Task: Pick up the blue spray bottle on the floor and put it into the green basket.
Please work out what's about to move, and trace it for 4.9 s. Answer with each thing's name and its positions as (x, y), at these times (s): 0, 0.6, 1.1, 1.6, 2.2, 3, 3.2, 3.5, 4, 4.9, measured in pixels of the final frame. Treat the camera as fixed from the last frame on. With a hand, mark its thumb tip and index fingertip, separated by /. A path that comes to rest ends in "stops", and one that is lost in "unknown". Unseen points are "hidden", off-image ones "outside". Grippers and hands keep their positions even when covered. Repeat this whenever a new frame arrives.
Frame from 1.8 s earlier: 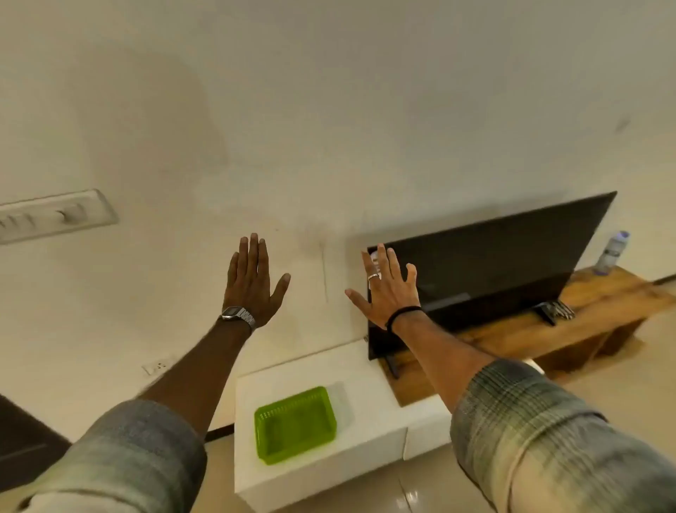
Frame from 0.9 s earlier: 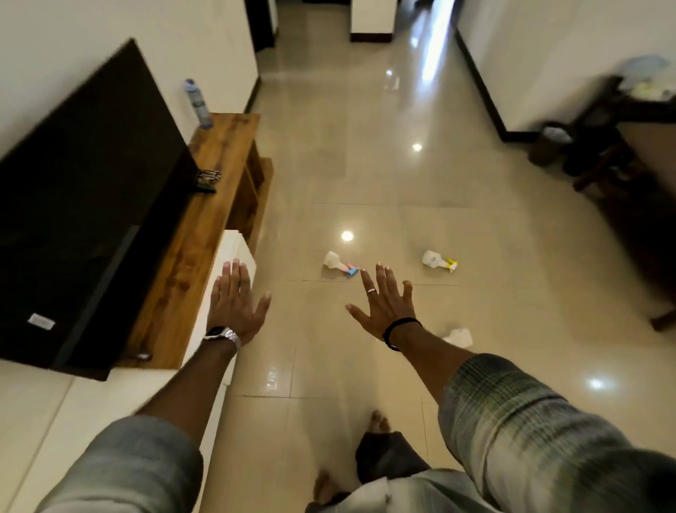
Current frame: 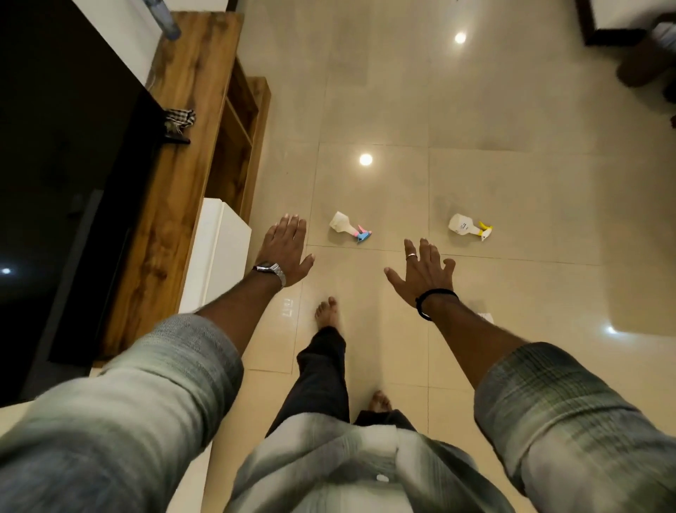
spray bottle with blue and pink trigger: (349, 226) (349, 226) (349, 226) (351, 229) (360, 229) (354, 203) (327, 207) (268, 257) (149, 504) outside
left hand: (312, 254)/(300, 219) (318, 201)/(313, 180) (334, 224)/(333, 206) (339, 229)/(349, 215) (359, 231)/(354, 231) (355, 217)/(344, 204) (327, 223)/(312, 210) (266, 284)/(252, 274) outside outside
right hand: (389, 268)/(410, 242) (364, 204)/(379, 190) (355, 229)/(365, 217) (358, 238)/(367, 233) (361, 226)/(353, 236) (355, 198)/(355, 210) (326, 205)/(328, 217) (266, 265)/(273, 272) (158, 509)/(168, 497) outside

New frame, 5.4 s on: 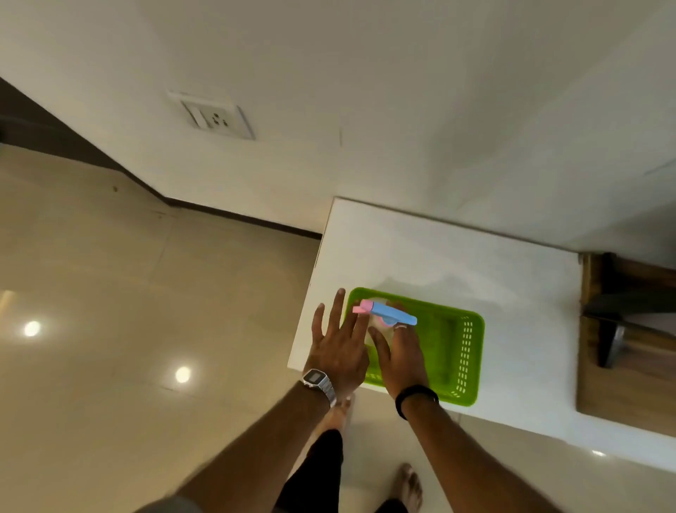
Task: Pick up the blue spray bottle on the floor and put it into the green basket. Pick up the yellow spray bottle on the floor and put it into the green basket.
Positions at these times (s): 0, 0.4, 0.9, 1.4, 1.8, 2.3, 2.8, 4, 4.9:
left hand: (355, 350)/(366, 309) (361, 343)/(361, 312) (354, 387)/(347, 337) outside/(473, 490) outside outside unknown
right hand: (374, 332)/(384, 322) (371, 323)/(384, 302) (381, 363)/(407, 338) outside outside unknown

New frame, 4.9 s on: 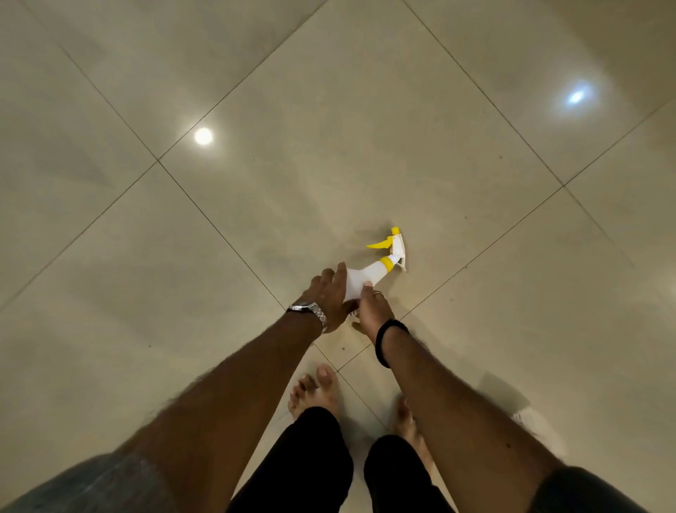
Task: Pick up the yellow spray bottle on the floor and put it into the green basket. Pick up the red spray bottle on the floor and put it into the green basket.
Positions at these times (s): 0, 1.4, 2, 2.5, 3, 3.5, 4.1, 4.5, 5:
spray bottle with yellow trigger: (364, 278) hidden hidden hidden hidden hidden outside outside outside

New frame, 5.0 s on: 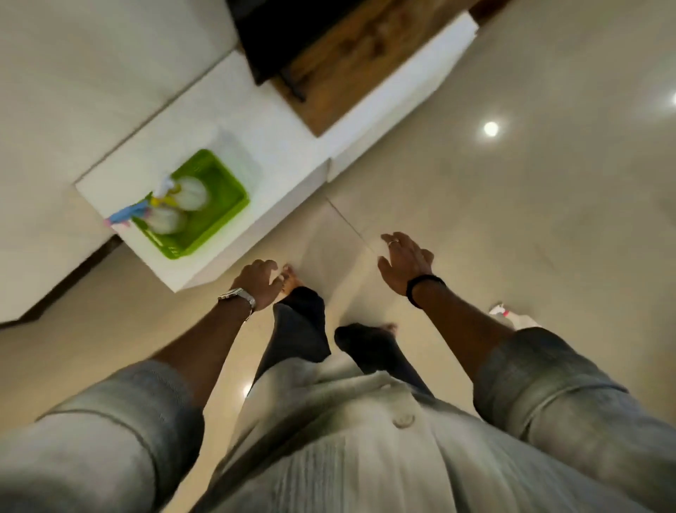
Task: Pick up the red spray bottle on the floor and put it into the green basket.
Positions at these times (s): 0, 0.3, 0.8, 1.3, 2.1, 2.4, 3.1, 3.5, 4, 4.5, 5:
spray bottle with red collar: (518, 319) (518, 319) (518, 319) (518, 319) (518, 319) (516, 321) (519, 312) (553, 309) (565, 315) (408, 320) (320, 275)
left hand: (285, 279)/(279, 269) (389, 284)/(383, 270) (561, 339)/(560, 316) (627, 332)/(616, 316) (555, 328)/(549, 322) (532, 326)/(524, 328) (537, 316)/(538, 326) (583, 322)/(574, 320) (589, 350)/(577, 332) (433, 374)/(425, 347) (331, 317)/(301, 293)
right hand: (389, 262)/(392, 240) (493, 329)/(501, 310) (607, 443)/(616, 441) (639, 417)/(642, 416) (557, 354)/(564, 346) (535, 339)/(545, 325) (545, 319)/(546, 318) (596, 326)/(592, 316) (606, 356)/(600, 331) (444, 371)/(433, 339) (315, 315)/(315, 287)

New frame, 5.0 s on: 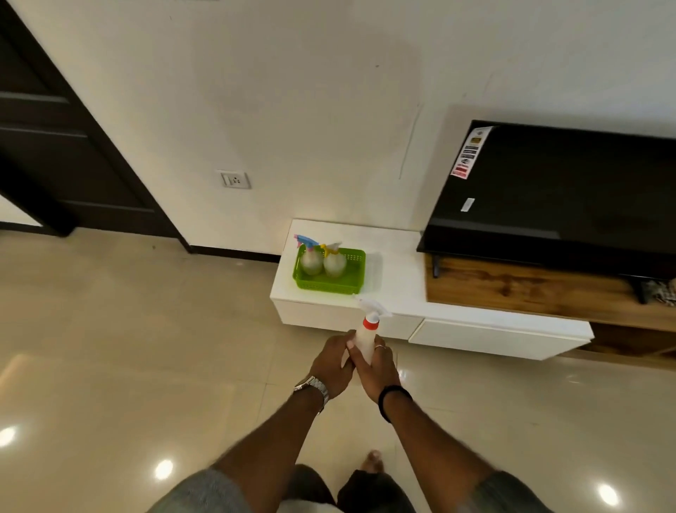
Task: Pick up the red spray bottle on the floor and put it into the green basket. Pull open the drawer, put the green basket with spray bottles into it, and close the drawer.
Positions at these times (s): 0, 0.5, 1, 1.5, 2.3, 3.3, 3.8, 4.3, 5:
spray bottle with red collar: (365, 340) (352, 284) (349, 263) (351, 272) stops
left hand: (354, 355)/(351, 328) (341, 292)/(333, 275) (342, 270)/(337, 255) (345, 280)/(338, 268) (346, 281)/(338, 273) (297, 321)/(300, 324) unknown
right hand: (350, 338)/(360, 335) (342, 277)/(349, 281) (342, 255)/(351, 257) (346, 268)/(355, 268) (347, 282)/(355, 277) (370, 345)/(383, 341) (385, 319)/(389, 321) (361, 336)/(362, 324) (345, 350)/(356, 330)

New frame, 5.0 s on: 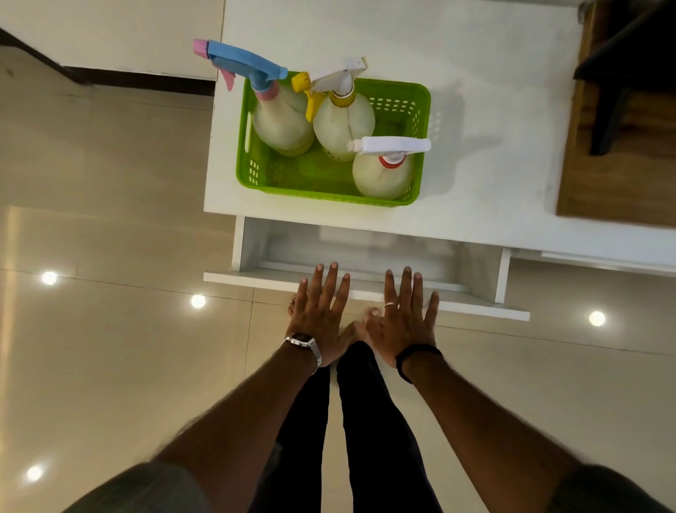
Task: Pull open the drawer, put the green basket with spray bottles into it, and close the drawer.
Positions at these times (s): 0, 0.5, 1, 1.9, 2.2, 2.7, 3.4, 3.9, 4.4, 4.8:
spray bottle with blue and pink trigger: (277, 111) (277, 111) (277, 111) (277, 111) (277, 111) (278, 125) (290, 294) (293, 306) (292, 311) (284, 321)
spray bottle with yellow trigger: (343, 116) (343, 116) (343, 116) (343, 116) (343, 116) (343, 132) (344, 298) (332, 310) (330, 316) (321, 325)
spray bottle with red collar: (384, 168) (384, 168) (384, 168) (384, 168) (384, 168) (386, 179) (381, 341) (358, 341) (354, 346) (347, 351)
green plastic basket: (333, 142) (333, 142) (333, 142) (333, 142) (333, 142) (333, 158) (337, 314) (327, 323) (324, 327) (315, 337)
white drawer: (367, 270) (362, 307) (358, 326) (352, 335) stops
left hand: (358, 323)/(343, 277) (349, 395)/(334, 342) (344, 433)/(331, 378) (235, 254)/(233, 235) (214, 139)/(225, 140) (248, 162)/(254, 175) (259, 333)/(271, 318) (271, 342)/(282, 327) (271, 347)/(279, 336) (261, 375)/(267, 361)
right hand: (368, 316)/(392, 274) (359, 383)/(386, 339) (356, 421)/(380, 378) (398, 281)/(429, 251) (445, 144)/(428, 150) (414, 169)/(401, 170) (402, 346)/(395, 327) (375, 350)/(375, 331) (372, 349)/(371, 337) (401, 371)/(399, 357)

